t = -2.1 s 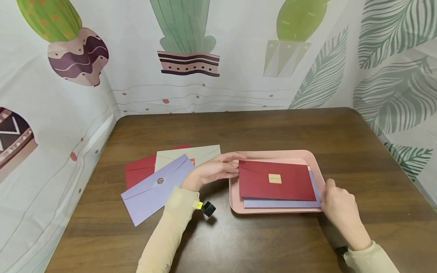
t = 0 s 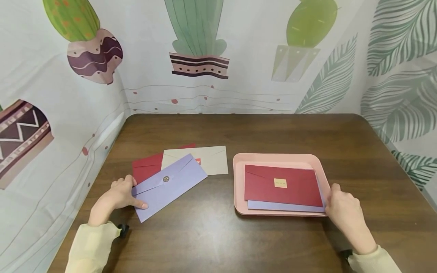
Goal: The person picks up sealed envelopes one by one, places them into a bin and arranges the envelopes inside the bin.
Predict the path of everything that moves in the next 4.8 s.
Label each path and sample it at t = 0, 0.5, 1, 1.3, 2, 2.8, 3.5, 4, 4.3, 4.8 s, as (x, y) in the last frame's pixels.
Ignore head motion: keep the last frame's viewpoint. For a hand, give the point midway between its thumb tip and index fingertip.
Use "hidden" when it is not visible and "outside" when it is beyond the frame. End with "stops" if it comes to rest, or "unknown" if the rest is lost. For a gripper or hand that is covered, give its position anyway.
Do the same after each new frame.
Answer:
lavender envelope with round seal: (169, 187) (165, 185) (160, 185) (160, 184) (167, 185) (173, 183) (180, 180) (189, 178) (191, 177) (197, 175)
left hand: (137, 195) (133, 193) (124, 190) (122, 186) (125, 185) (130, 181) (138, 177) (145, 174) (148, 172) (154, 170)

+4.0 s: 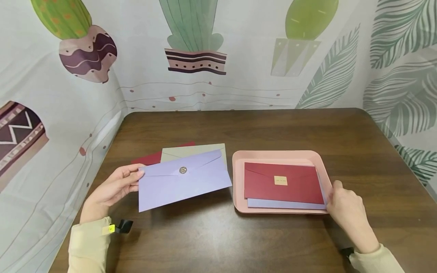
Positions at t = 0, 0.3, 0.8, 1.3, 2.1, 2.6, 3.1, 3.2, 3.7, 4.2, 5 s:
lavender envelope with round seal: (184, 180) (187, 179) (192, 178) (201, 177) (214, 171) (220, 171) (229, 171) (230, 171) (238, 173) (241, 172) (249, 173)
left hand: (142, 174) (145, 172) (151, 170) (161, 167) (173, 161) (179, 161) (188, 159) (190, 159) (197, 160) (202, 158) (208, 159)

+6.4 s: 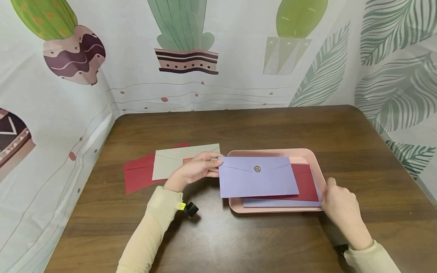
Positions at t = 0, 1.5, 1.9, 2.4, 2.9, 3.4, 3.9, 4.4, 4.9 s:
lavender envelope with round seal: (258, 177) (276, 179) (280, 186) stops
left hand: (220, 163) (232, 159) (212, 154) (172, 150) (164, 157) (163, 157) (161, 157) (156, 156) (155, 156)

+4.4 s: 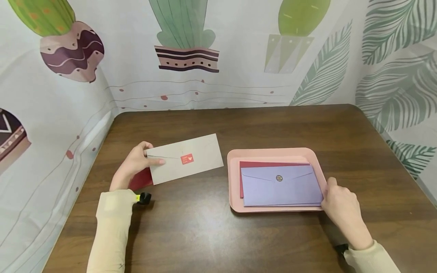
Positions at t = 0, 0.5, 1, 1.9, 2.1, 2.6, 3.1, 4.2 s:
cream envelope with red heart sticker: (186, 159) (186, 160) (184, 159) (184, 164) (184, 164) (190, 168) (194, 170) (213, 169)
left hand: (156, 156) (155, 155) (147, 153) (148, 155) (148, 155) (154, 156) (159, 156) (176, 153)

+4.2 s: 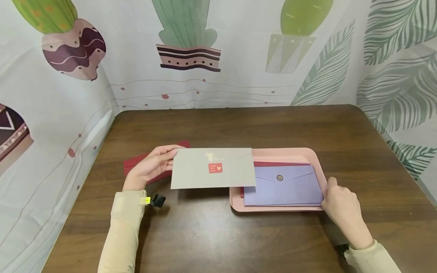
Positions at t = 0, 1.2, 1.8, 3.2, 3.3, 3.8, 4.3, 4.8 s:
cream envelope with red heart sticker: (214, 168) (239, 172) (251, 173) (279, 178) (281, 181) stops
left hand: (177, 152) (203, 153) (217, 155) (236, 161) (232, 159) (193, 150) (154, 150) (138, 160)

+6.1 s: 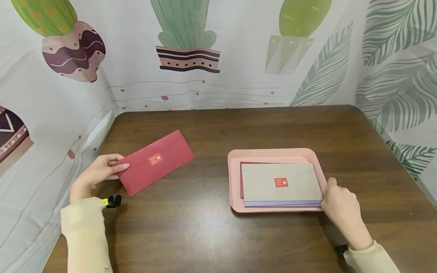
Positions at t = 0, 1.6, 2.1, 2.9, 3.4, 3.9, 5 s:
red envelope with heart sticker: (155, 162) (151, 164) (157, 166) (167, 169) (173, 168) (178, 169) (193, 170)
left hand: (126, 165) (113, 156) unknown

